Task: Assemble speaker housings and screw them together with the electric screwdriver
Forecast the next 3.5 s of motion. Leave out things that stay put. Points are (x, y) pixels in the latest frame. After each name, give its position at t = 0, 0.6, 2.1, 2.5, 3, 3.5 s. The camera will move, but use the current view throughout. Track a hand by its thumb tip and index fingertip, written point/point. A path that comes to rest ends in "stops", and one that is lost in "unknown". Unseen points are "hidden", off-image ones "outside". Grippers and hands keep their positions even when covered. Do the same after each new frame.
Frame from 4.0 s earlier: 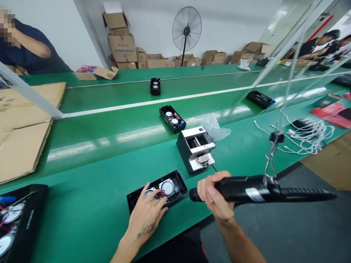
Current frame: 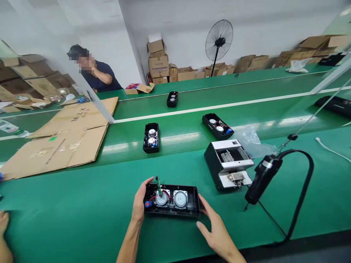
black speaker housing: (172, 201) (184, 200) (186, 196) (185, 187) stops
small green circuit board: (159, 186) (168, 187) hidden hidden hidden hidden
left hand: (145, 184)/(152, 178) (166, 197)/(166, 194) (176, 212)/(180, 206) (177, 199)/(169, 196) (177, 199)/(166, 192) (175, 200)/(169, 197)
right hand: (200, 219)/(199, 195) (173, 191)/(167, 184) (184, 212)/(179, 210) (178, 198)/(175, 188) stops

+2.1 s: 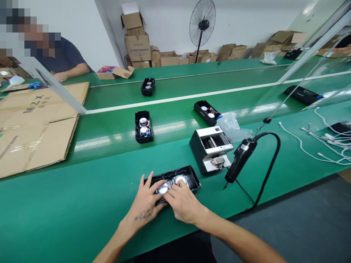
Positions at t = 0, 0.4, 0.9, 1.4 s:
black speaker housing: (173, 186) (171, 177) stops
left hand: (163, 201)/(167, 196) (164, 190)/(155, 188) (163, 190)/(152, 185) (162, 191)/(156, 189)
right hand: (171, 200)/(167, 199) (165, 188)/(161, 179) stops

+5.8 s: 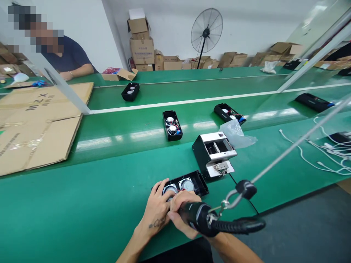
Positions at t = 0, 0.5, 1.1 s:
black electric screwdriver: (195, 216) (251, 198) (264, 179)
black speaker housing: (180, 189) (176, 193) (171, 193)
left hand: (175, 204)/(181, 198) (171, 209)/(167, 210) (180, 208)/(178, 203)
right hand: (167, 216)/(175, 214) (229, 179)/(236, 180) (237, 173)/(244, 170)

